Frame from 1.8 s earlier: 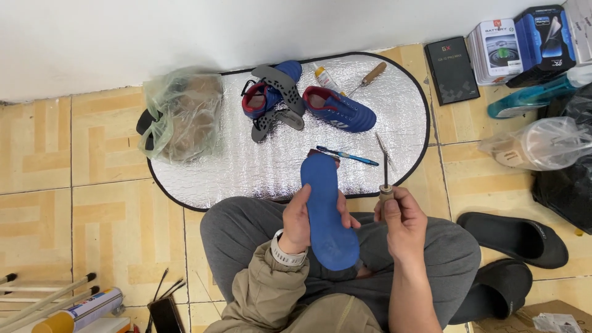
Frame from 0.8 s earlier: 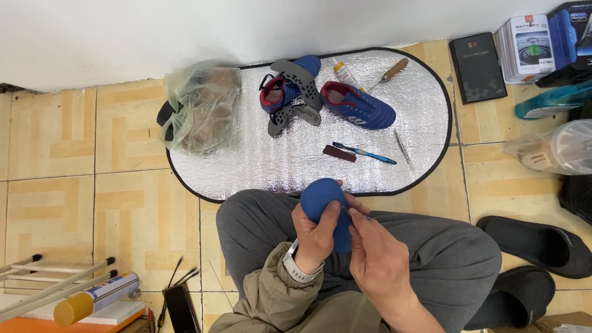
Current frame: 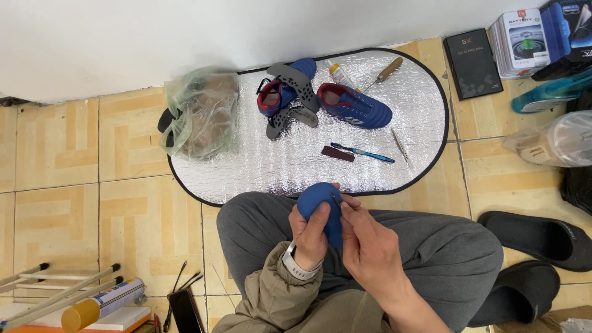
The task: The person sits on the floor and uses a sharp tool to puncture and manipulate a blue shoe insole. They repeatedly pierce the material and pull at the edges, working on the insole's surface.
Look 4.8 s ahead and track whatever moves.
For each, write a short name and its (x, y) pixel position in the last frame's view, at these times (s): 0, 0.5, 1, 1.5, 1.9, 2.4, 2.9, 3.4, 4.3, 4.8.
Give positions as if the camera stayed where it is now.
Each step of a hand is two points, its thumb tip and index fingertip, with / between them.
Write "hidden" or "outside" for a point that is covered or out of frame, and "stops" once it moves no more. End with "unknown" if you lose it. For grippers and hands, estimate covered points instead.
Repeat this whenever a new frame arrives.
wooden-handled awl: (339, 206) (338, 206) (342, 211) (338, 211) (340, 208) (343, 213) (348, 211) (351, 213) (351, 211) (342, 214)
left hand: (326, 207)/(337, 186) (324, 207)/(337, 187) (326, 206)/(339, 187) (328, 206)/(341, 187) (330, 206)/(342, 188) (332, 209)/(344, 189) (332, 207)/(344, 190) (335, 210)/(348, 194) (312, 216)/(348, 199) (316, 218)/(349, 186)

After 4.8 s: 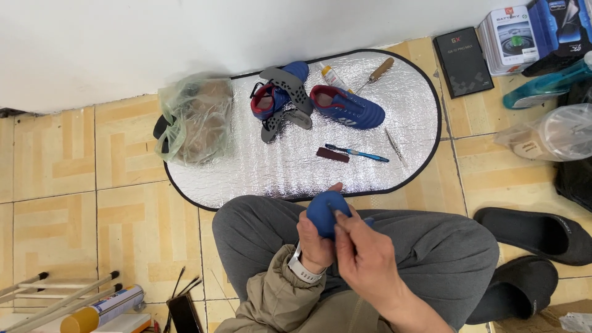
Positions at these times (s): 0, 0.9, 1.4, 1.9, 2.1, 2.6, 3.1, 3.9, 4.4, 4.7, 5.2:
blue shoe insole: (326, 212) (329, 214) (331, 213) (340, 205) (341, 204) (327, 213) (325, 212) (368, 169) (373, 177) (379, 176) (379, 174)
wooden-handled awl: (335, 214) (346, 208) (339, 211) (333, 214) (335, 214) (343, 213) (345, 205) (357, 197) (368, 208) (344, 202) (340, 207)
left hand: (309, 219)/(342, 186) (308, 221)/(347, 195) (316, 219)/(353, 198) (312, 225)/(350, 203) (310, 222)/(346, 195) (307, 216)/(345, 195) (305, 223)/(342, 188) (326, 182)/(325, 169) (339, 206)/(337, 178) (344, 211)/(343, 183) (345, 211)/(342, 185)
right hand: (338, 230)/(336, 220) (343, 231)/(343, 217) (345, 226)/(344, 212) (339, 231)/(337, 219) (342, 230)/(342, 219) (348, 229)/(346, 219) (343, 230)/(342, 221) (362, 206)/(357, 191) (366, 214)/(353, 197) (360, 219)/(347, 200) (357, 220)/(346, 205)

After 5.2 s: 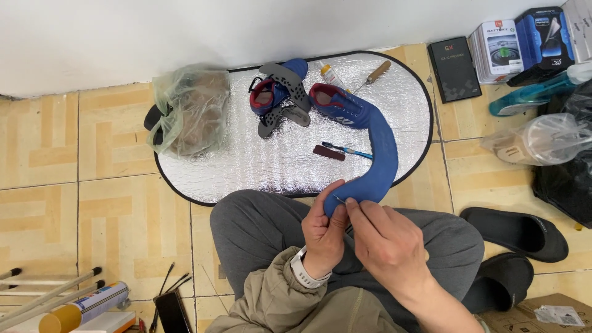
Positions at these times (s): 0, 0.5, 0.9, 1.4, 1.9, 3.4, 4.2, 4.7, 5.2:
blue shoe insole: (380, 173) (381, 174) (382, 172) (380, 177) (383, 178) (388, 189) (387, 190) (384, 195) (365, 197)
wooden-handled awl: (344, 203) (343, 205) (354, 195) (345, 204) (345, 204) (359, 203) (364, 201) (358, 207) (372, 195)
left hand: (346, 208)/(344, 183) (346, 208)/(343, 185) (346, 205)/(344, 182) (348, 206)/(348, 184) (348, 206)/(348, 184) (354, 209)/(357, 186) (355, 208)/(360, 185) (355, 208)/(361, 186) (364, 218)/(357, 182)
right hand: (360, 216)/(351, 200) (360, 217)/(353, 202) (361, 214)/(353, 199) (358, 217)/(352, 202) (360, 215)/(354, 200) (371, 217)/(361, 203) (377, 214)/(367, 201) (372, 218)/(362, 205) (383, 206)/(375, 195)

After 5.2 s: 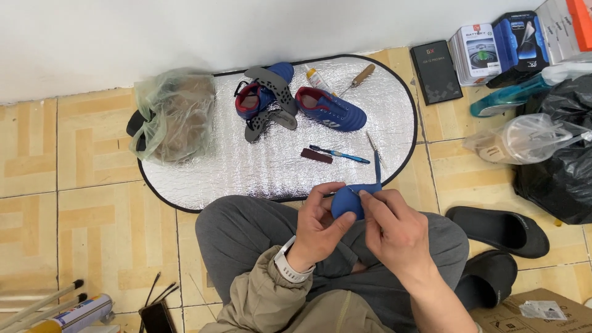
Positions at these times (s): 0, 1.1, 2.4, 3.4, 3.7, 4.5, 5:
wooden-handled awl: (359, 196) (348, 198) (357, 194) (348, 201) (352, 191) (353, 198) (348, 198)
left hand: (351, 219)/(344, 184) (334, 204)/(340, 183) (334, 206)/(339, 187) (334, 206)/(340, 187) (350, 220)/(342, 180) (339, 210)/(339, 184) (339, 210)/(340, 184)

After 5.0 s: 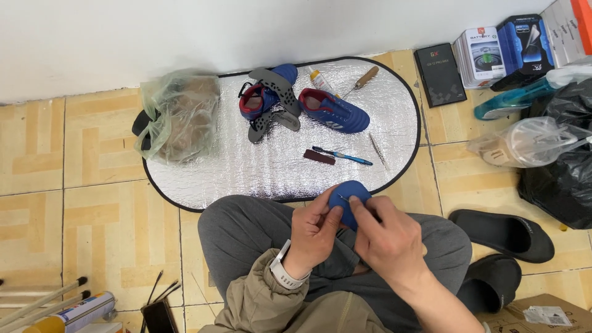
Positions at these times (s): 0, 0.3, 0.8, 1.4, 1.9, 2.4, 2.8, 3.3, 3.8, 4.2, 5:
blue shoe insole: (348, 203) (348, 204) (351, 198) (348, 210) (347, 216) (341, 229) (342, 224) (340, 227) (338, 231) (337, 231) (337, 226)
wooden-handled awl: (350, 200) (351, 198) (345, 207) (353, 199) (351, 200) (360, 211) (367, 204) (364, 202) (364, 207) (357, 214) (354, 212)
left hand: (341, 212)/(342, 185) (341, 212)/(343, 187) (342, 214)/(344, 189) (339, 212)/(343, 188) (335, 212)/(338, 186) (329, 214)/(341, 190) stops
right hand: (364, 213)/(356, 198) (368, 215)/(357, 196) (363, 217)/(355, 201) (365, 217)/(354, 200) (368, 213)/(357, 197) (382, 221)/(364, 204) (382, 212)/(372, 203) (386, 205)/(367, 209) (384, 226)/(367, 212) (379, 222)/(366, 208) (376, 223)/(364, 212)

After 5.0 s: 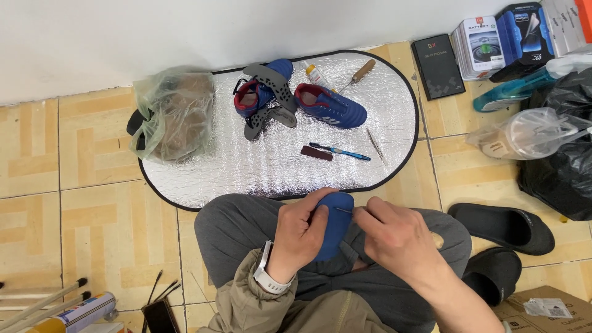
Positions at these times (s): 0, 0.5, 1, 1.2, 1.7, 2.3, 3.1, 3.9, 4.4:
blue shoe insole: (334, 227) (334, 227) (340, 212) (339, 200) (339, 195) (335, 210) (301, 188) (331, 202) (332, 228)
wooden-handled awl: (351, 212) (349, 212) (365, 202) (350, 198) (335, 203) (342, 202) (335, 163) (343, 191) (350, 214)
left hand: (322, 211)/(336, 191) (323, 212)/(336, 191) (325, 206)/(333, 187) (329, 207)/(330, 179) (330, 209)/(333, 182) (329, 217)/(331, 189) (296, 196)/(293, 169) (324, 211)/(323, 184) (327, 238)/(329, 209)
right hand: (373, 222)/(361, 211) (373, 221)/(362, 211) (369, 209)/(363, 202) (364, 212)/(354, 200) (351, 210)/(343, 197) (353, 216)/(343, 204) (343, 169)/(340, 166) (370, 184)/(369, 189) (361, 227)/(349, 216)

